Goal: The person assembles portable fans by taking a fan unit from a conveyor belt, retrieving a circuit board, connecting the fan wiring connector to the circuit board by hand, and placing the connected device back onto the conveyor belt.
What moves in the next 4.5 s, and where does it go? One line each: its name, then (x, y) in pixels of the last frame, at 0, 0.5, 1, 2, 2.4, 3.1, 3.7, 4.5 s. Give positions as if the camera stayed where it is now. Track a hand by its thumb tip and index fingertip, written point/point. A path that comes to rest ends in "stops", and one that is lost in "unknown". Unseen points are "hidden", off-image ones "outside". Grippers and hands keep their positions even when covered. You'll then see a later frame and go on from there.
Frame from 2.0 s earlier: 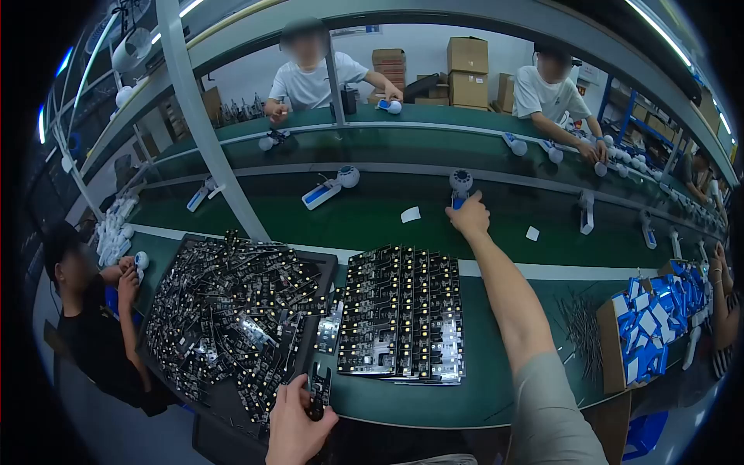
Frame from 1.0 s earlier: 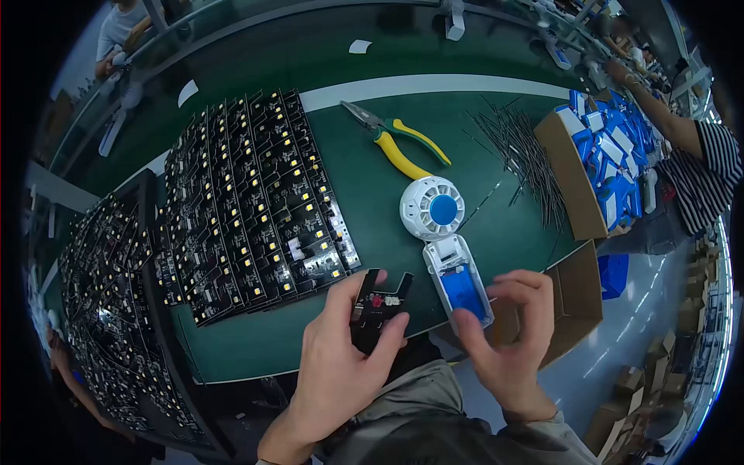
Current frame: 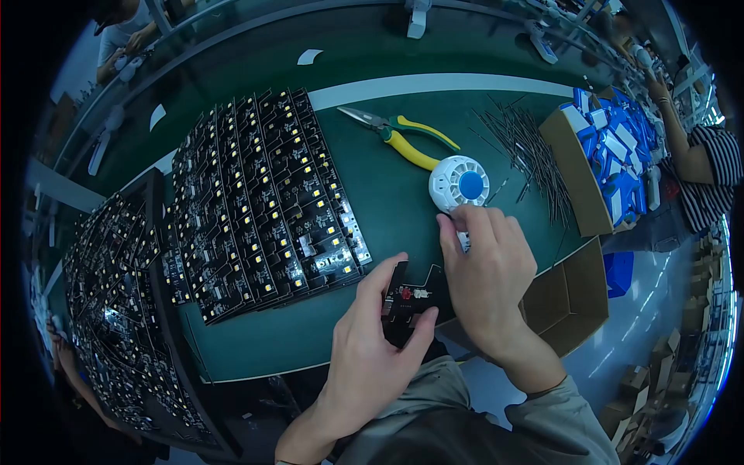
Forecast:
white portable fan with blue cap: (460, 207) (494, 188) (501, 198) (500, 188) (498, 195) (487, 196) (489, 202) (454, 228)
black circuit board: (409, 302) (437, 291) (475, 239) (457, 213) (457, 218) (465, 219) (469, 220) hidden
left hand: (424, 315)/(400, 255) (458, 300)/(431, 261) (479, 263)/(459, 223) (480, 222)/(456, 201) (469, 231)/(456, 194) (463, 223)/(465, 204) (456, 227)/(465, 203) (450, 229)/(448, 211)
right hand: (446, 224)/(459, 217) (481, 207)/(486, 201) (484, 222)/(491, 213) (486, 226)/(485, 212) (488, 219)/(484, 208) (479, 222)/(480, 211) (481, 227)/(483, 215) (473, 269)/(511, 206)

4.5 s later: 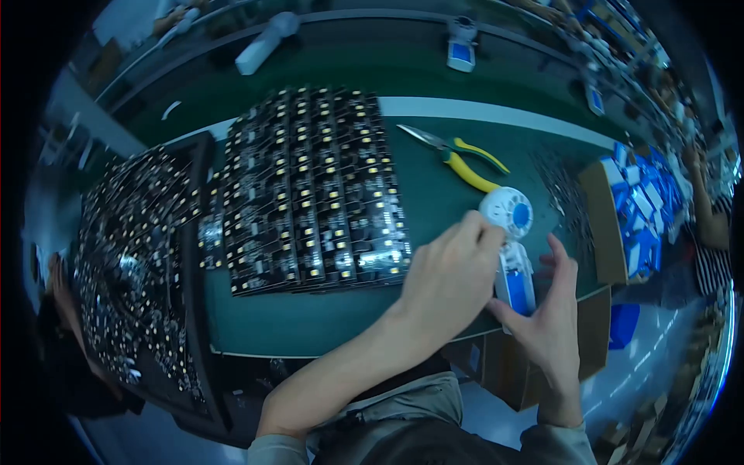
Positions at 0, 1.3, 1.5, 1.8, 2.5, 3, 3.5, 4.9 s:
white portable fan with blue cap: (511, 250) (208, 63) stops
white portable fan with blue cap: (462, 44) (403, 28) (416, 41) (489, 201) (484, 215) (511, 238) stops
black circuit board: hidden hidden (200, 221) (210, 236) (417, 341) (479, 266) (482, 253) (482, 252)
left hand: (492, 252)/(493, 235) (217, 249)/(200, 241) (217, 256)/(198, 238) (203, 275)/(189, 241) (432, 351)/(419, 339) (492, 283)/(485, 252) (492, 256)/(485, 230) (485, 265)/(498, 232)
right hand: (502, 293)/(546, 241) (390, 47)/(424, 39) (442, 56)/(441, 59) (501, 282)/(518, 248) (464, 243)/(473, 230) (503, 263)/(513, 252) (505, 262)/(515, 250) (504, 269)/(513, 256)

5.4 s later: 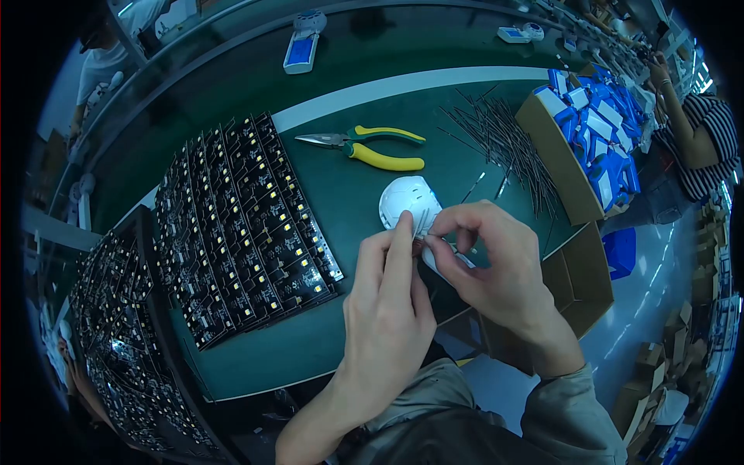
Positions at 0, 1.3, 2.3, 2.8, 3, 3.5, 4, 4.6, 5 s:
white portable fan with blue cap: (423, 223) (420, 222) (421, 245) (367, 80) (142, 130) stops
black circuit board: (417, 236) (434, 235) (421, 251) (280, 36) (96, 48) stops
white portable fan with blue cap: (520, 34) (520, 34) (520, 34) (520, 34) (520, 34) (411, 17) outside (419, 250) (423, 246)
left hand: (405, 272)/(406, 214) (402, 271)/(420, 218) (396, 288)/(417, 238) (356, 355)/(347, 337) (365, 342)/(360, 323) (370, 351)/(371, 334) (385, 359)/(386, 344) (416, 268)/(385, 227) (410, 261)/(390, 222)
right hand: (437, 244)/(439, 227) (433, 246)/(444, 227) (431, 289)/(462, 209) (341, 79)/(370, 56) (355, 11)/(396, 12) (399, 38)/(408, 40) (383, 56)/(374, 56) (444, 292)/(441, 268) (424, 284)/(422, 260)

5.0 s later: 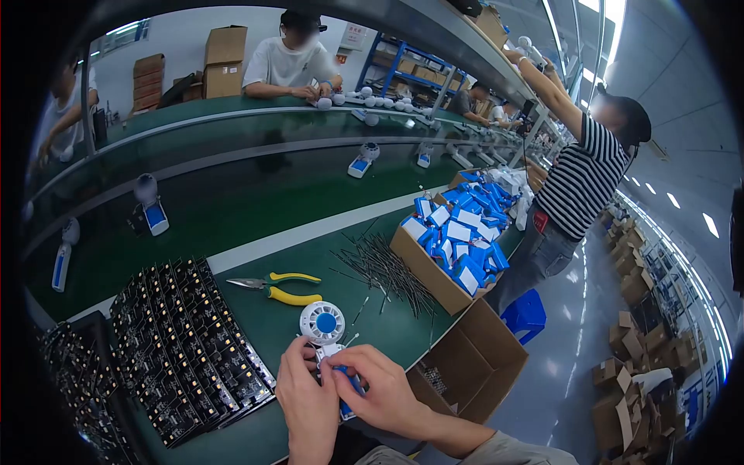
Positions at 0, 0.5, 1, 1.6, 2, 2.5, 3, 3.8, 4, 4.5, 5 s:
white portable fan with blue cap: (330, 351) (327, 347) (320, 355) (308, 356) (291, 370) (294, 366) (289, 369) (328, 365) stops
black circuit board: hidden hidden hidden hidden (113, 432) (98, 426) (208, 458) (300, 399) (297, 396) (299, 392) (303, 394)
left hand: (325, 365)/(305, 340) (328, 358)/(321, 346) (325, 380)/(315, 363) outside/(215, 461) outside/(136, 459) unknown
right hand: (337, 376)/(331, 360) (338, 367)/(336, 353) (327, 370)/(321, 357) (312, 372)/(308, 366) (315, 367)/(310, 363) (312, 366)/(309, 362) (309, 370)/(302, 364) (319, 391)/(316, 384) stops

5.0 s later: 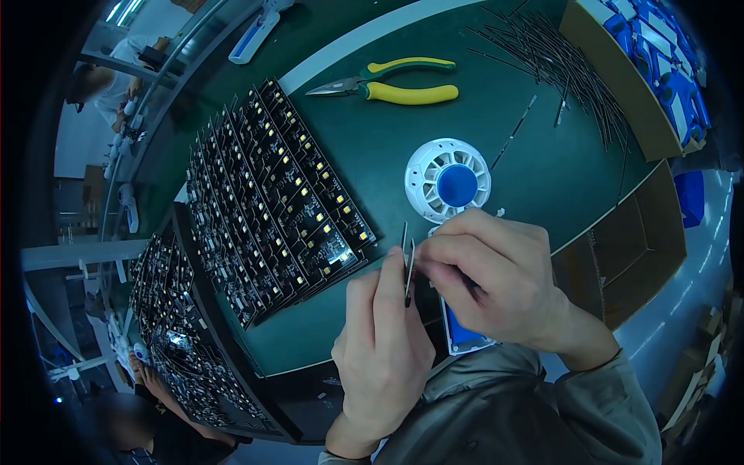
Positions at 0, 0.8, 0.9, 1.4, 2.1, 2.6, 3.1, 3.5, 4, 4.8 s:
white portable fan with blue cap: (452, 215) (431, 205) (380, 155) (128, 172) stops
black circuit board: (408, 265) (425, 270) (426, 208) outside outside hidden hidden hidden hidden hidden
white portable fan with pale cap: outside outside outside outside (389, 177) (376, 255) (317, 269) (319, 264) (318, 264) (288, 236)
black circuit board: hidden hidden hidden hidden hidden hidden hidden hidden (192, 329) (193, 361)
left hand: (403, 287)/(394, 244) (425, 358)/(400, 324) (418, 354)/(406, 334) (437, 333)/(430, 320) (402, 349)/(391, 336) (425, 306)/(440, 272) (397, 305)/(382, 283) (248, 366)/(235, 358) (197, 330)/(180, 327) (174, 366)/(177, 328)
right hand: (428, 265)/(431, 253) (455, 279)/(471, 164) (449, 214)/(430, 112) outside (521, 254)/(527, 186) (515, 293)/(512, 247) (435, 280)/(424, 272) (421, 275)/(412, 265) (414, 255)/(409, 252) (399, 235)/(393, 230)

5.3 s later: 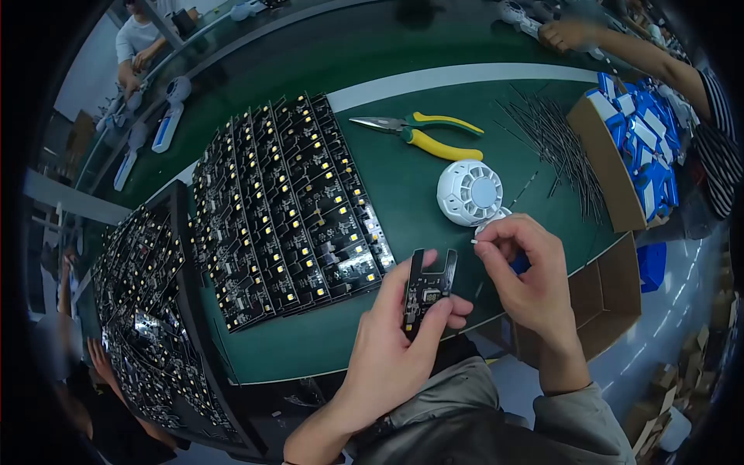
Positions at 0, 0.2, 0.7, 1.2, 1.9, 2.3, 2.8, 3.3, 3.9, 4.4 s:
white portable fan with pale cap: (484, 216) (486, 223) (486, 224) (488, 220) (484, 224) (480, 220) (479, 219) (478, 227) (484, 223) (344, 29)
black circuit board: (427, 293) (431, 275) (431, 284) (425, 279) (423, 272) (428, 272) (436, 268) (452, 280) (477, 279) (315, 46)
left hand: (444, 301)/(431, 255) (460, 276)/(447, 246) (462, 276)/(452, 234) (472, 280)/(451, 231) (466, 291)/(457, 241) (472, 294)/(459, 253) (471, 291)/(458, 251) (473, 306)/(465, 261) (479, 311)/(453, 259) (492, 315)/(488, 294)
right hand: (481, 248)/(485, 240) (488, 259)/(490, 254) (485, 261)/(488, 252) (485, 256)/(490, 247) (483, 264)/(486, 255) (482, 264)/(485, 255) (481, 263)/(485, 255) (479, 255)/(489, 243) (494, 268)/(506, 214) (350, 13)/(369, 21)

